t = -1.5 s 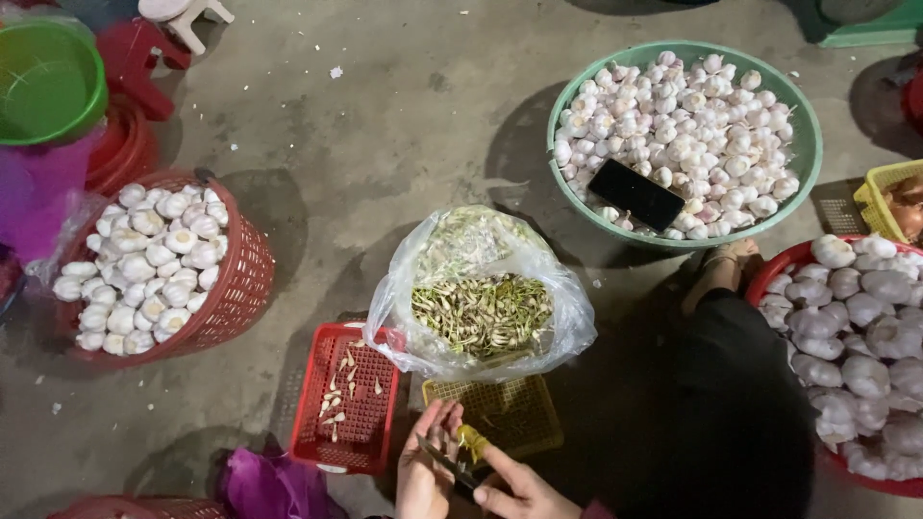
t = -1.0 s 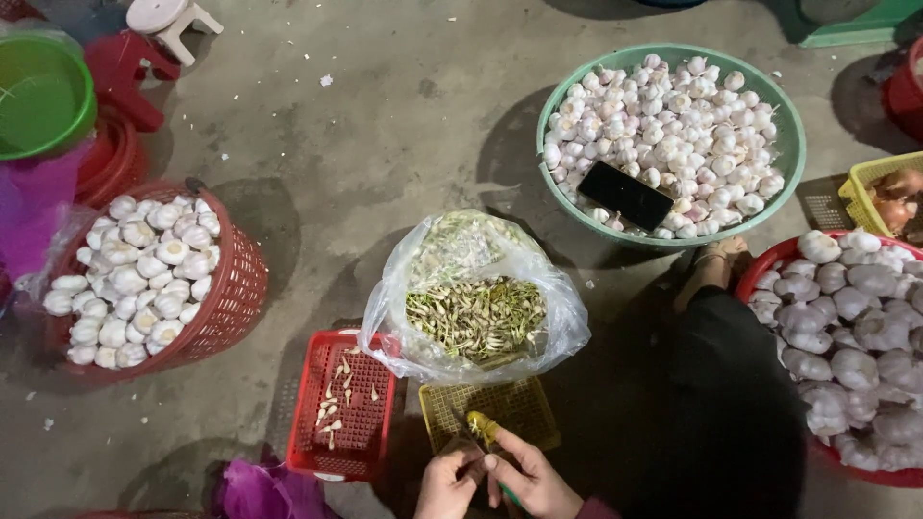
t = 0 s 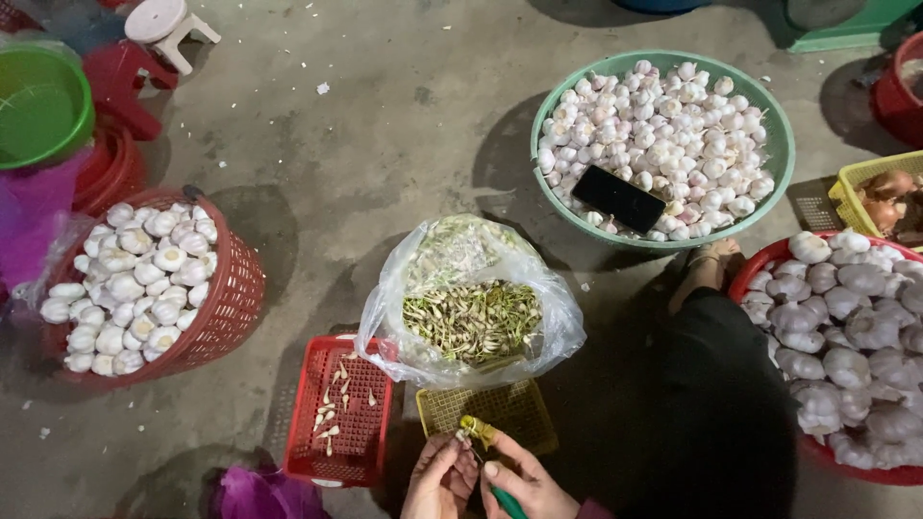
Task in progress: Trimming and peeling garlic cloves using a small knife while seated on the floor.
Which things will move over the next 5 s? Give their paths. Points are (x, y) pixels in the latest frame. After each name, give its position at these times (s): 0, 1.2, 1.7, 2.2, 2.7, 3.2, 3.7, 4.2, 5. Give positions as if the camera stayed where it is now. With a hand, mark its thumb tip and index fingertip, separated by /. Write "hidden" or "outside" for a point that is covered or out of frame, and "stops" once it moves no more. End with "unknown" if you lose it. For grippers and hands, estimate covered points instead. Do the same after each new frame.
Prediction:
small knife with green handle: (489, 476) (495, 475) (491, 476) (495, 467) (478, 464) (498, 461) (519, 451) (492, 475) (490, 474)
sprouted garlic clove: (461, 437) (462, 440) (459, 440) (444, 430) (454, 454) hidden hidden hidden hidden
sprouted garlic clove: hidden hidden hidden hidden hidden hidden (454, 373) (457, 455) (457, 460)
left hand: (452, 446)/(462, 442) (459, 455)/(455, 453) (459, 452)/(453, 442) (453, 442)/(454, 431) (459, 463)/(460, 455) (458, 345)/(467, 337) (457, 392)/(459, 364) (455, 460)/(450, 452) (454, 469)/(449, 458)
right hand: (487, 472)/(471, 433) (494, 466)/(475, 436) (488, 469)/(472, 431) (494, 459)/(489, 416) (483, 473)/(472, 440) (496, 462)/(486, 425) (517, 441)/(514, 403) (497, 488)/(479, 435) (495, 488)/(476, 447)

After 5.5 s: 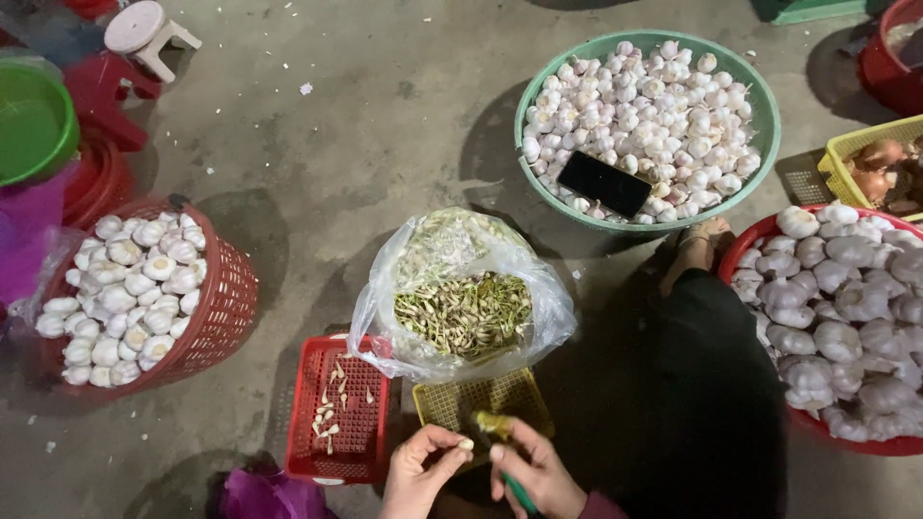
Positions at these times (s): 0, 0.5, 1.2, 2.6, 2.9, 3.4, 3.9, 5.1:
small knife with green handle: (502, 466) (483, 466) (494, 463) (504, 441) (496, 440) (499, 445) (494, 470) (473, 476)
sprouted garlic clove: hidden hidden hidden hidden (445, 373) (455, 431) (439, 427) (430, 461)
left hand: (463, 457)/(462, 449) (451, 452)/(445, 428) (447, 441)/(452, 425) (432, 318)/(422, 311) (438, 392)/(441, 370) (463, 445)/(461, 420) (443, 440)/(441, 424) (440, 465)/(441, 459)
right hand: (495, 452)/(482, 421) (490, 476)/(476, 427) (495, 464)/(474, 432) (500, 441)/(491, 406) (497, 435)/(492, 399) (503, 437)/(479, 417) (491, 460)/(476, 419) (481, 494)/(460, 450)

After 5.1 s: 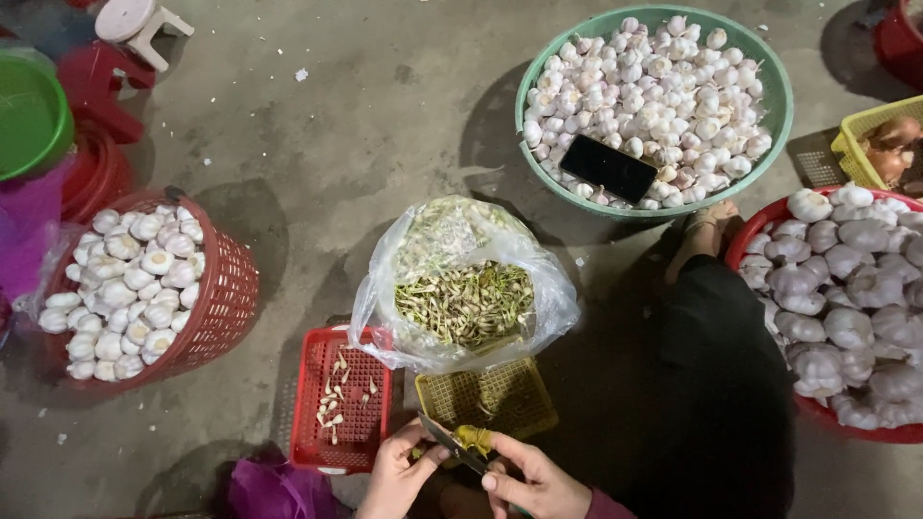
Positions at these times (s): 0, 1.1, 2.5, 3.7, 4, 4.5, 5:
small knife with green handle: (480, 464) (478, 465) (511, 449) (479, 460) (504, 459) (496, 462) (481, 460)
sprouted garlic clove: (437, 448) (452, 433) (461, 422) (454, 460) hidden hidden hidden
sprouted garlic clove: hidden hidden hidden hidden (433, 474) (407, 423) (448, 426)
left hand: (447, 453)/(448, 446) (445, 450)/(448, 428) (458, 435)/(454, 429) (456, 457)/(453, 447) (440, 467)/(439, 459) (406, 434)/(419, 413) (448, 442)/(445, 421)
right hand: (488, 482)/(467, 438) (485, 475)/(470, 422) (506, 431)/(488, 403) (484, 465)/(472, 434) (493, 435)/(500, 413) (492, 450)/(490, 414) (485, 464)/(473, 416)

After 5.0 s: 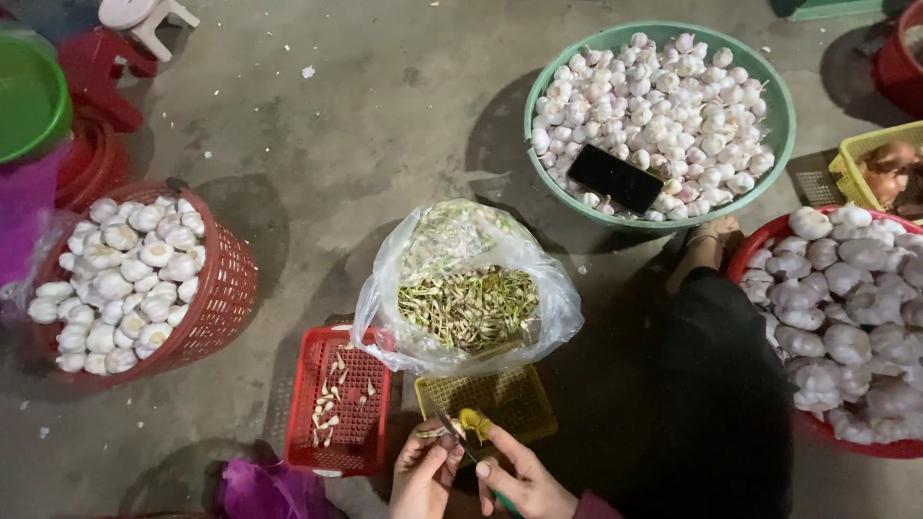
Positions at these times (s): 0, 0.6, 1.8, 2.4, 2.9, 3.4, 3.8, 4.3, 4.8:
small knife with green handle: (477, 464) (476, 457) (475, 455) (469, 456) (494, 465) (494, 465) (482, 449) (475, 454) (499, 453)
sprouted garlic clove: (443, 430) (438, 439) (443, 441) (460, 422) (461, 427) (464, 428) (452, 433) (442, 439) (452, 428)
left hand: (442, 447)/(440, 425) (442, 450)/(439, 433) (450, 453)/(449, 433) (445, 443)/(456, 416) (445, 444)/(455, 418) (446, 446)/(462, 416) (446, 442)/(451, 424) stops
right hand: (482, 468)/(469, 420) (479, 470)/(465, 424) (483, 464)/(467, 429) (473, 477)/(476, 407) (488, 456)/(479, 408) (493, 453)/(480, 411) (485, 460)/(474, 414) (482, 467)/(469, 422) (497, 440)/(486, 404)

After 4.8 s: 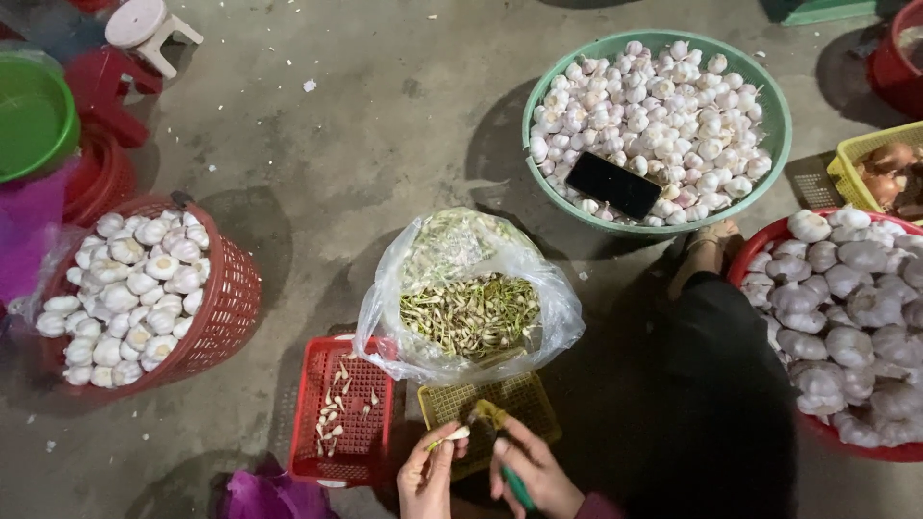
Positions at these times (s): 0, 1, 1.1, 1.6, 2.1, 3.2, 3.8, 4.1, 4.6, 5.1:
small knife with green handle: (502, 460) (491, 470) (492, 471) (475, 461) (494, 463) (503, 452) (500, 465) (477, 478) (495, 468) (497, 469)
sprouted garlic clove: (454, 435) (452, 437) (452, 437) (454, 454) hidden hidden hidden hidden hidden hidden
sprouted garlic clove: hidden hidden hidden hidden hidden (460, 409) (472, 433) (453, 436) (464, 432) (463, 431)
left hand: (450, 448)/(453, 427) (442, 445)/(453, 415) (445, 440)/(449, 413) (454, 469)/(453, 456) (413, 378)/(410, 364) (445, 419)/(460, 414) (464, 442)/(464, 434) (440, 433)/(455, 422) (453, 435)/(461, 429) (454, 437)/(458, 433)
right hand: (500, 446)/(488, 411) (489, 464)/(470, 426) (491, 463)/(476, 425) (485, 477)/(473, 434) (492, 457)/(488, 417) (504, 441)/(499, 404) (496, 452)/(485, 418) (478, 481)/(465, 437) (495, 461)/(479, 426) (498, 461)/(478, 430)

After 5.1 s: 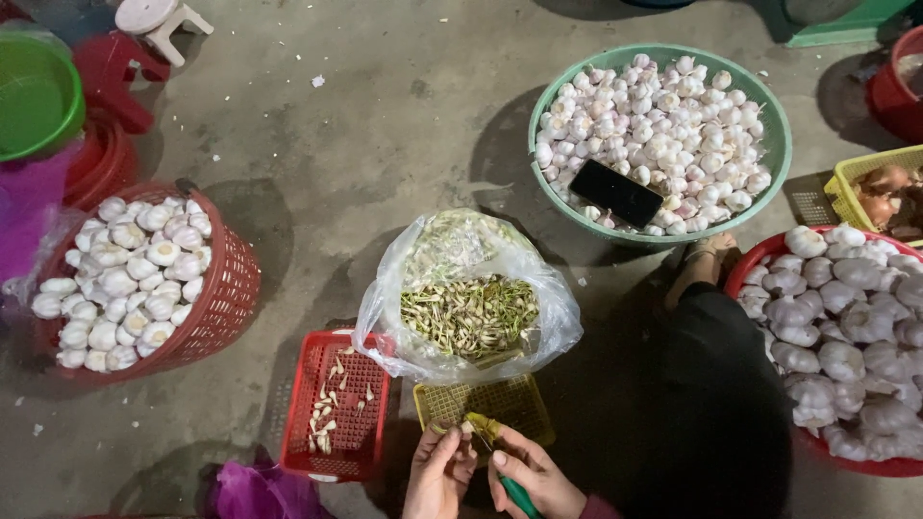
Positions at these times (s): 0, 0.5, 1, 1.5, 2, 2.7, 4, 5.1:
small knife with green handle: (496, 467) (495, 467) (509, 457) (499, 462) (494, 462) (478, 459) (496, 462) (491, 468)
sprouted garlic clove: (463, 428) (464, 431) (463, 428) (460, 423) (461, 427) (453, 446) hidden hidden
left hand: (453, 435)/(457, 430) (454, 436)/(458, 430) (459, 439)/(455, 427) (453, 436)/(454, 423) (448, 430)/(460, 427) (450, 455)/(453, 444) (444, 438)/(446, 428) (453, 440)/(449, 448)
right hand: (498, 459)/(479, 428) (498, 456)/(476, 424) (507, 438)/(493, 412) (501, 454)/(484, 419) (497, 455)/(478, 426) (484, 467)/(471, 432) (497, 455)/(477, 418) (494, 459)/(480, 422)

